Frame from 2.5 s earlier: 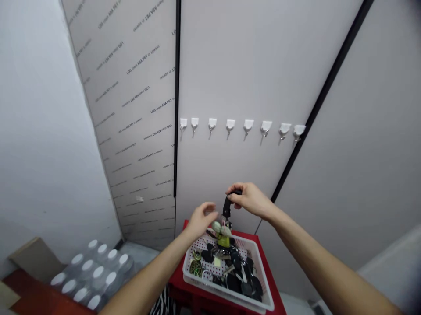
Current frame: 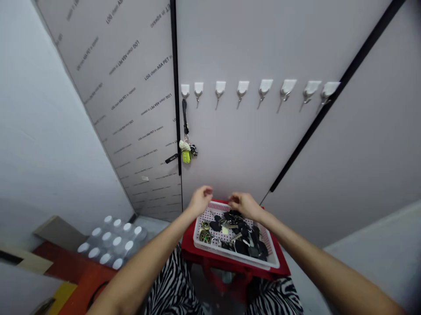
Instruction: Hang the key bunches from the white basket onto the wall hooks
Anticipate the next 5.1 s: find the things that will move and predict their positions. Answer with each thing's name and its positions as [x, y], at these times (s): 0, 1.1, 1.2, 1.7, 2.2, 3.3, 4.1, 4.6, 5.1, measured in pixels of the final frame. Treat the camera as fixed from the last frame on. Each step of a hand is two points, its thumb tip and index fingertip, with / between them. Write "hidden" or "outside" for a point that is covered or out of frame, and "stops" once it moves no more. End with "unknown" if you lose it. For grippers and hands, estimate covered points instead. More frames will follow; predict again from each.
car key fob with black and brown strap: hidden hidden hidden hidden hidden [252, 203] [223, 191] [197, 145] [197, 145]
left hand: [210, 196]/[213, 191] [218, 208]/[218, 210] [217, 209]/[218, 211] [218, 214]/[221, 212] [219, 217]/[223, 215] [226, 201]/[225, 198] [219, 161]/[217, 163] [201, 123]/[201, 127] [200, 124]/[202, 127]
right hand: [230, 203]/[226, 203] [254, 220]/[246, 217] [253, 223]/[246, 220] [246, 253]/[235, 242] [248, 250]/[234, 248] [261, 197]/[263, 195] [222, 160]/[224, 163] [196, 108]/[199, 112] [196, 108]/[195, 114]

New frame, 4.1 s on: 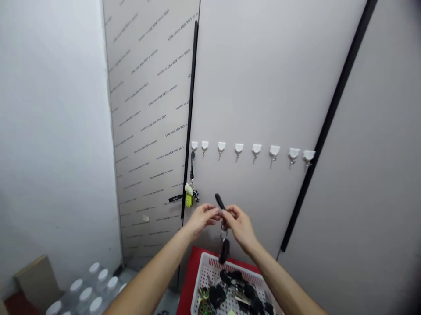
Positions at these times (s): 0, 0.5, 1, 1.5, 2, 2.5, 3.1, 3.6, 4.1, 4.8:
car key fob with black and brown strap: [224, 245] [202, 192] [203, 191] [202, 190] stops
left hand: [220, 211]/[218, 212] [205, 174]/[206, 177] [205, 174]/[207, 176] [201, 181]/[202, 175] [219, 258]/[223, 253] [222, 276]/[226, 273] [221, 262]/[223, 257] [223, 274]/[228, 274] [223, 286]/[229, 289] [231, 260]/[232, 268]
right hand: [222, 210]/[225, 213] [202, 161]/[204, 164] [202, 161]/[202, 165] [205, 172]/[204, 171] [241, 276]/[236, 270] [250, 284]/[243, 279] [233, 279]/[226, 269] [254, 295]/[250, 293] [250, 290]/[250, 295] [246, 262]/[250, 271]

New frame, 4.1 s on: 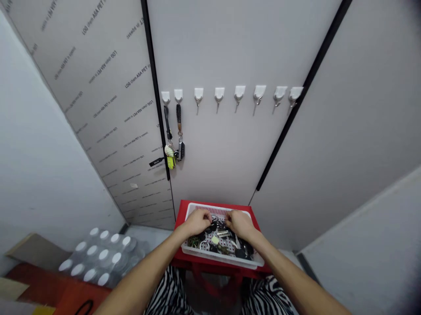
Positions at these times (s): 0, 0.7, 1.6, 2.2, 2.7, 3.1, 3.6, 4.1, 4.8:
round black and brass keys on metal clip: hidden [221, 211] [202, 168] [197, 134] stops
left hand: [207, 223]/[212, 225] [213, 205]/[214, 210] [196, 153]/[196, 151] [195, 133]/[197, 127] [195, 169]/[197, 163] [224, 232]/[226, 226] [216, 229]/[218, 224] [213, 225]/[214, 221] [201, 226]/[208, 223]
right hand: [230, 221]/[229, 225] [226, 203]/[229, 209] [200, 148]/[201, 151] [194, 112]/[195, 115] [213, 170]/[211, 167] [240, 226]/[235, 224] [248, 230]/[239, 226] [242, 236]/[238, 231] [246, 251]/[239, 241]

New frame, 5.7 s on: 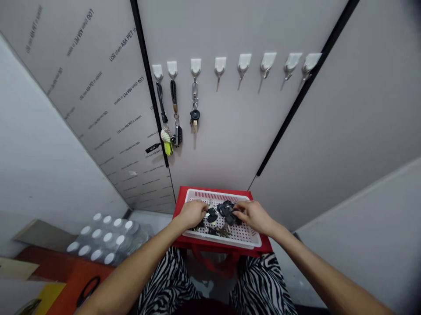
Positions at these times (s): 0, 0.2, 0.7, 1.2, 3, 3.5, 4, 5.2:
black keys on metal clip: hidden hidden hidden [223, 203] [214, 112] stops
bunch of slim black-headed keys: hidden hidden hidden hidden hidden hidden [213, 213] [225, 202]
left hand: [203, 213]/[207, 212] [210, 213]/[215, 212] [224, 210]/[225, 211] [224, 196]/[223, 198] [214, 117]/[211, 108] [203, 167]/[205, 160] [211, 218]/[211, 210] [236, 210]/[234, 202]
right hand: [235, 212]/[234, 213] [237, 210]/[236, 214] [239, 218]/[237, 223] [228, 208]/[222, 200] [217, 86]/[215, 93] [217, 163]/[214, 162] [219, 214]/[215, 213] [233, 201]/[230, 202]

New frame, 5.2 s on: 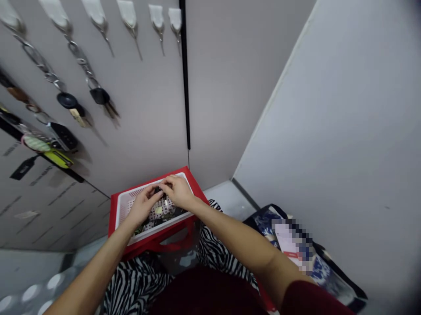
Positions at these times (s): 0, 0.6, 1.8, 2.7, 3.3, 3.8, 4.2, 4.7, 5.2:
bunch of slim black-headed keys: [159, 189] [149, 135] [111, 61] stops
bunch of black-headed keys on small ring: [184, 208] [184, 208] [184, 208] [173, 209] [170, 206] [167, 192] [161, 184] [132, 59] [138, 64]
left hand: [163, 193]/[164, 186] [151, 135]/[147, 131] [129, 147]/[127, 141] [159, 213]/[165, 202] [160, 208]/[164, 204] [145, 194]/[152, 189] [160, 187]/[160, 176] [132, 72]/[122, 56] [139, 84]/[132, 72]
right hand: [160, 186]/[160, 188] [148, 124]/[146, 130] [143, 124]/[141, 123] [174, 211]/[172, 208] [176, 205]/[174, 207] [167, 185]/[167, 188] [158, 172]/[159, 176] [129, 32]/[132, 36] [139, 44]/[138, 44]

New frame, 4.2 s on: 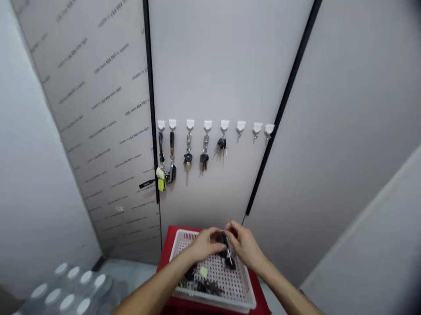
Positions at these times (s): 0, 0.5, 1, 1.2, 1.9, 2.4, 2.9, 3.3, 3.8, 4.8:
bunch of black-headed keys on small ring: [224, 243] [238, 147] stops
bunch of black-headed keys on large ring: [220, 249] [220, 249] [220, 249] [220, 249] [219, 250] [221, 242] [245, 181] [256, 145] [252, 150] [251, 151]
left hand: [225, 246]/[225, 234] [237, 156]/[235, 147] [236, 160]/[232, 151] [225, 185]/[224, 176] [204, 257]/[209, 251] [219, 248]/[221, 234] [246, 186]/[247, 182] [254, 156]/[253, 143] [247, 175]/[247, 163] [186, 265]/[194, 265]
right hand: [228, 230]/[228, 235] [246, 138]/[245, 139] [245, 140]/[242, 138] [243, 166]/[241, 162] [225, 249]/[225, 251] [225, 234]/[224, 239] [251, 172]/[251, 175] [262, 135]/[262, 136] [262, 144]/[260, 143] [200, 268]/[196, 270]

